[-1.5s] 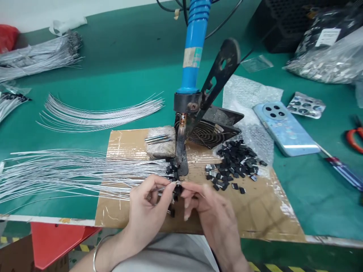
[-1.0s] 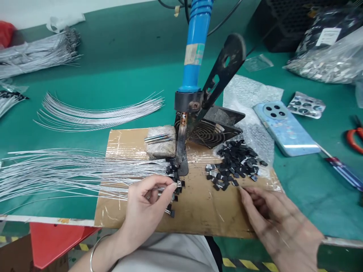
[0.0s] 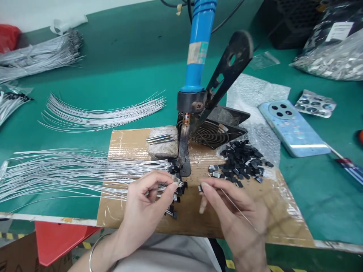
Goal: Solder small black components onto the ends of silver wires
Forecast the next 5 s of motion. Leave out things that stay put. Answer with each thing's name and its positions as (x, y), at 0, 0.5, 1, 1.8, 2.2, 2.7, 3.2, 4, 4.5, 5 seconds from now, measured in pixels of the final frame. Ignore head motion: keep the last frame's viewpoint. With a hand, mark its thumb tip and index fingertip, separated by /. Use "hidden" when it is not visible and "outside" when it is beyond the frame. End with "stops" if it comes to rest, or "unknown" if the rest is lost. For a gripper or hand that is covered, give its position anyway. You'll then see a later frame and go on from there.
thin solder wire: (237, 209) (221, 208) (220, 209) (214, 201) (218, 213) (219, 199) stops
few silver wires held together: (100, 183) (103, 182) (103, 182) (104, 181) (103, 175) (105, 171) stops
small black component: (200, 188) (182, 187) (181, 187) (183, 182) (181, 174) (180, 166) stops
left hand: (174, 184)/(175, 190) (176, 186)/(176, 194) (177, 186)/(177, 196) (176, 182)/(177, 189) (176, 175)/(177, 181) (175, 168)/(176, 172) stops
right hand: (202, 185)/(201, 184) (186, 183)/(183, 184) (185, 186)/(183, 185) (210, 186)/(201, 179) (197, 189)/(202, 201) (196, 178)/(202, 189) (197, 176)/(202, 189) (196, 177)/(202, 189) (197, 175)/(203, 189) (196, 176)/(201, 188)

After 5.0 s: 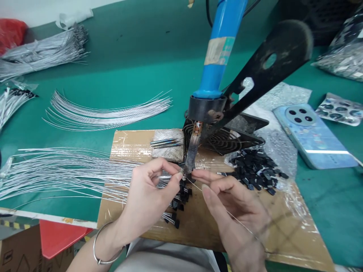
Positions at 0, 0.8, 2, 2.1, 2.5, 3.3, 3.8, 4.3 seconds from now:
right hand: (203, 185)/(208, 199) (202, 186)/(207, 200) (200, 188)/(206, 200) (200, 188)/(206, 201) (200, 187)/(205, 200) (199, 190)/(205, 202) stops

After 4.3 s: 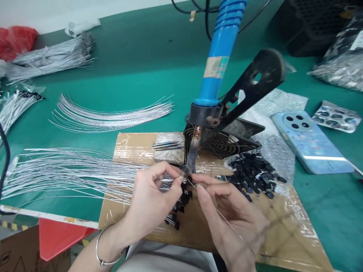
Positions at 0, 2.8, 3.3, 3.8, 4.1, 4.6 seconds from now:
thin solder wire: (221, 215) hidden hidden hidden (208, 256) (198, 247)
few silver wires held together: hidden (117, 122) (98, 123) (94, 199) (103, 195) (92, 188)
left hand: (180, 179)/(183, 184) (136, 126)/(136, 117) (109, 118)/(115, 120) (100, 199)/(100, 203) (124, 205)/(121, 211) (146, 223)/(155, 202)

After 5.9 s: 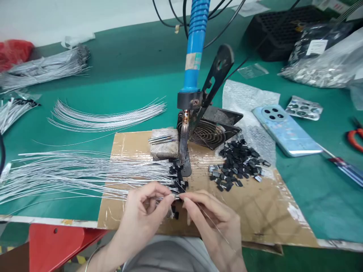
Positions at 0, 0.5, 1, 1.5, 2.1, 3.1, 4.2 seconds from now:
thin solder wire: (211, 221) (213, 220) (210, 213) (213, 214) (210, 212) (212, 207) (210, 208)
right hand: (185, 200)/(179, 198) (182, 199)/(180, 205) (194, 197)/(190, 198) (190, 195)/(181, 192) (184, 199)/(180, 197) (186, 198)/(182, 202) (185, 196)/(182, 196)

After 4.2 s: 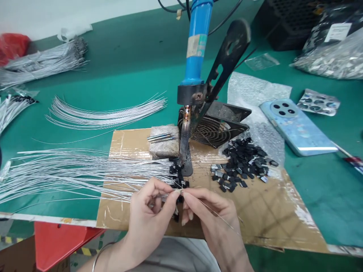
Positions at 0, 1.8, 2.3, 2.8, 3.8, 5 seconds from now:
thin solder wire: (212, 211) (286, 233) (256, 221) (222, 208) (220, 206) hidden
few silver wires held together: (98, 188) (96, 187) (95, 187) (98, 185) (100, 184) (101, 182)
small black component: (243, 184) (242, 184) (218, 186) (185, 190) (184, 189) (185, 184)
left hand: (175, 191)/(171, 199) (174, 189)/(176, 194) (174, 190)/(176, 196) (177, 190)/(179, 198) (177, 189)/(182, 200) (177, 185)/(178, 191)
right hand: (185, 197)/(182, 198) (246, 185)/(248, 183) unknown

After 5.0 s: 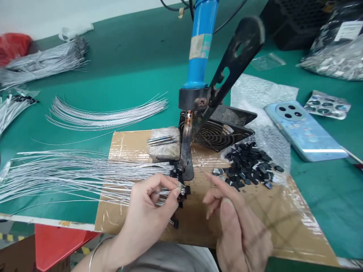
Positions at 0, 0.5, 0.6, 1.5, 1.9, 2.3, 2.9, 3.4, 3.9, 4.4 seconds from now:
thin solder wire: hidden (226, 219) (225, 217) (227, 206) (226, 205) (226, 205) (225, 206) stops
few silver wires held together: (99, 187) (100, 181) (100, 180) (102, 176) stops
small black component: (186, 190) (184, 178) (184, 177) (185, 170) stops
left hand: (177, 190)/(178, 198) (177, 180)/(178, 187) (177, 178)/(178, 185) (176, 170)/(177, 174) (175, 169)/(177, 174) (176, 169)/(177, 174) (175, 171)/(176, 176) stops
right hand: (221, 202)/(209, 176) (204, 195)/(209, 207) (200, 192)/(206, 206) (199, 180)/(207, 195) (199, 180)/(205, 194) (199, 181)/(205, 194) (197, 181)/(204, 194) (196, 182)/(203, 194) stops

